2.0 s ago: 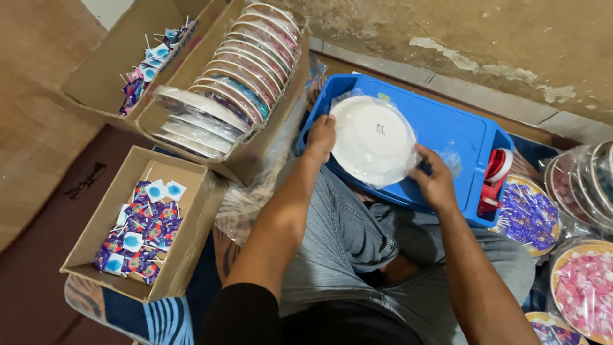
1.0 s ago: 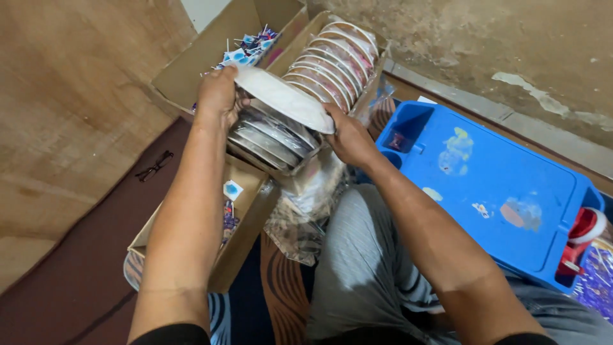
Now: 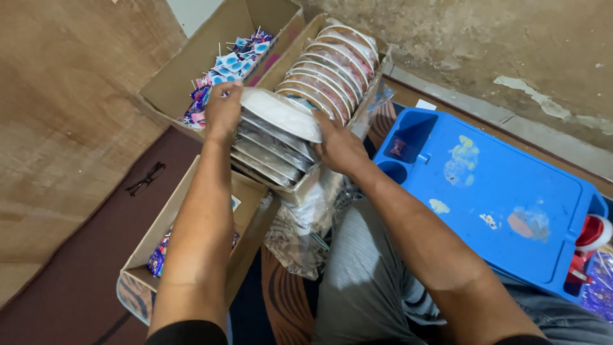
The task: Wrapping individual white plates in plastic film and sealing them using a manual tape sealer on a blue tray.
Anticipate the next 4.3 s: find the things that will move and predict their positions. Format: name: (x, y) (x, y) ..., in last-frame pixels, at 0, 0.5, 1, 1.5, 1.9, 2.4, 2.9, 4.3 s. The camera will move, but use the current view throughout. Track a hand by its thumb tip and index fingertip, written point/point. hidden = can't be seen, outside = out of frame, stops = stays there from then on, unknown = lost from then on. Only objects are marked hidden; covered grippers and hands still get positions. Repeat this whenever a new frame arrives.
plastic-wrapped white plate: (280, 114) (274, 107) (277, 123) (286, 124) (288, 127) (359, 157) stops
left hand: (242, 85)/(237, 87) (222, 69)/(229, 74) (235, 96)/(237, 88) (238, 86)/(241, 87) (250, 87)/(238, 87) (360, 132)/(342, 113) (442, 215)/(435, 188) outside
right hand: (320, 144)/(316, 114) (316, 144)/(309, 108) (314, 160)/(312, 122) (321, 158)/(314, 124) (449, 180)/(451, 160) (478, 223)/(486, 197) (472, 247)/(477, 213) outside

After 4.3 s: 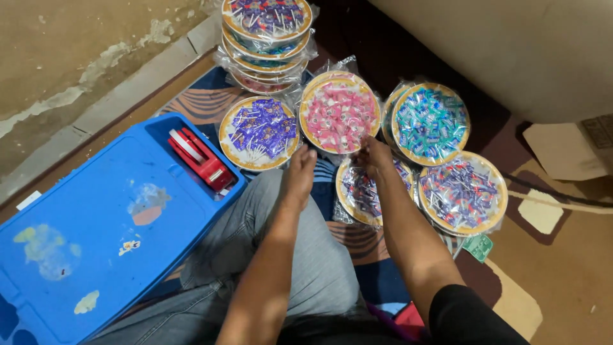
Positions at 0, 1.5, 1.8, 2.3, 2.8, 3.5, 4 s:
bagged plate of pink candy: (339, 112) (140, 240) (36, 310) (43, 344) (37, 344) (47, 320) outside
left hand: (314, 151)/(306, 147) (137, 233)/(131, 222) (85, 255)/(103, 235) (45, 276)/(67, 259) (42, 284)/(43, 261) (66, 289)/(67, 281) (90, 324)/(80, 321)
right hand: (363, 138)/(362, 144) (206, 223)/(211, 205) (144, 260)/(133, 221) (123, 301)/(84, 296) (143, 315)/(102, 290) (159, 250)/(163, 217) (148, 275)/(151, 260)

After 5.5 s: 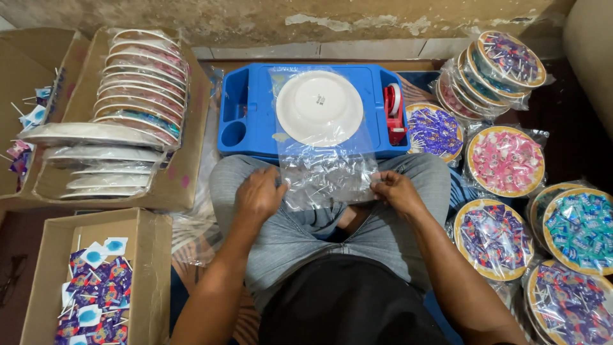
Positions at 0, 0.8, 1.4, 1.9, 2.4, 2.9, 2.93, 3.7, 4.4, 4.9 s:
left hand: (285, 185)/(277, 179) (305, 151)/(325, 150) (305, 154)/(323, 153) (314, 155)/(322, 154) (271, 164)/(285, 146) (283, 163)/(292, 151) (283, 163)/(292, 151) (286, 165)/(292, 154) (289, 140)/(294, 140) (324, 129)/(325, 135)
right hand: (373, 186)/(375, 178) (372, 179)/(371, 176) (371, 172)/(375, 174) (380, 150)/(375, 155) (364, 147)/(364, 132) (354, 122)/(351, 129) (351, 121)/(348, 128) (341, 142)/(343, 136) (333, 165)/(335, 155) (337, 163)/(340, 164)

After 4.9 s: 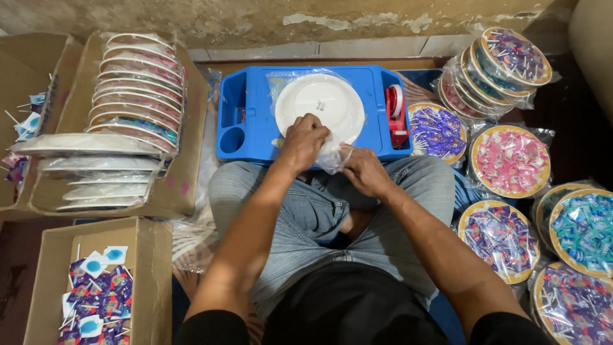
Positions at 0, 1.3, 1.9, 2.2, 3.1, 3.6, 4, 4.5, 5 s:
left hand: (324, 136)/(326, 141) (325, 176)/(318, 170) (328, 167)/(320, 165) (327, 160)/(317, 171) (320, 160)/(317, 149) (319, 164)/(321, 156) (321, 185)/(322, 156) (323, 174)/(325, 159) (323, 172)/(323, 161)
right hand: (339, 171)/(341, 171) (338, 178)/(340, 159) (336, 168)/(341, 166) (339, 156)/(346, 169) (344, 155)/(344, 138) (346, 157)/(337, 152) (339, 182)/(336, 153) (346, 171)/(337, 156) (343, 167)/(339, 157)

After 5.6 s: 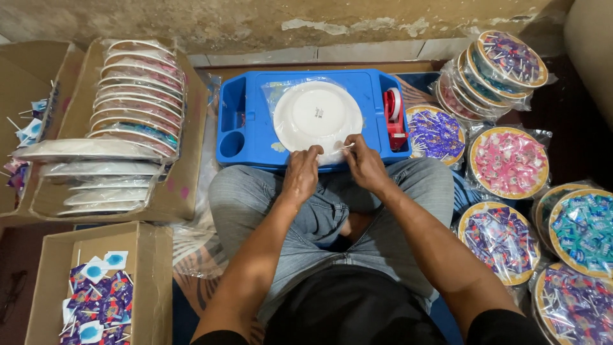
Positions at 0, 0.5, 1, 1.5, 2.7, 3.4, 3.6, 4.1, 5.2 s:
left hand: (317, 158)/(323, 152) (321, 171)/(321, 149) (323, 160)/(320, 158) (318, 154)/(314, 154) (319, 155)/(314, 159) (325, 157)/(317, 159) (324, 156)/(316, 160) (326, 157)/(317, 155) (328, 154)/(320, 154)
right hand: (346, 151)/(346, 144) (341, 167)/(340, 145) (340, 161)/(340, 154) (338, 151)/(341, 152) (336, 158)/(341, 153) (335, 159)/(339, 150) (333, 157)/(336, 153) (334, 151)/(339, 156) (336, 152)/(341, 154)

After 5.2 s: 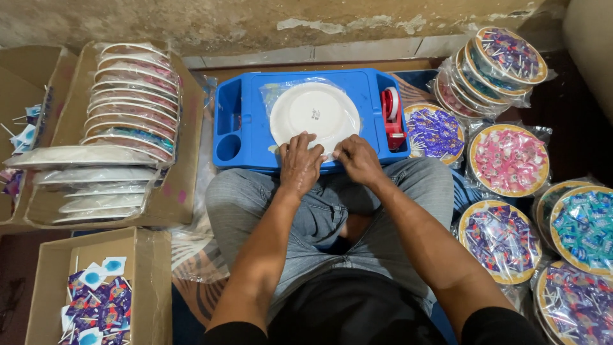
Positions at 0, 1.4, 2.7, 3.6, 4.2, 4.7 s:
left hand: (326, 157)/(318, 156) (323, 156)/(322, 141) stops
right hand: (333, 154)/(339, 157) (340, 152)/(346, 126) (338, 149)/(346, 150) (403, 115)/(402, 118) (396, 125)/(401, 130) (399, 139)/(403, 143)

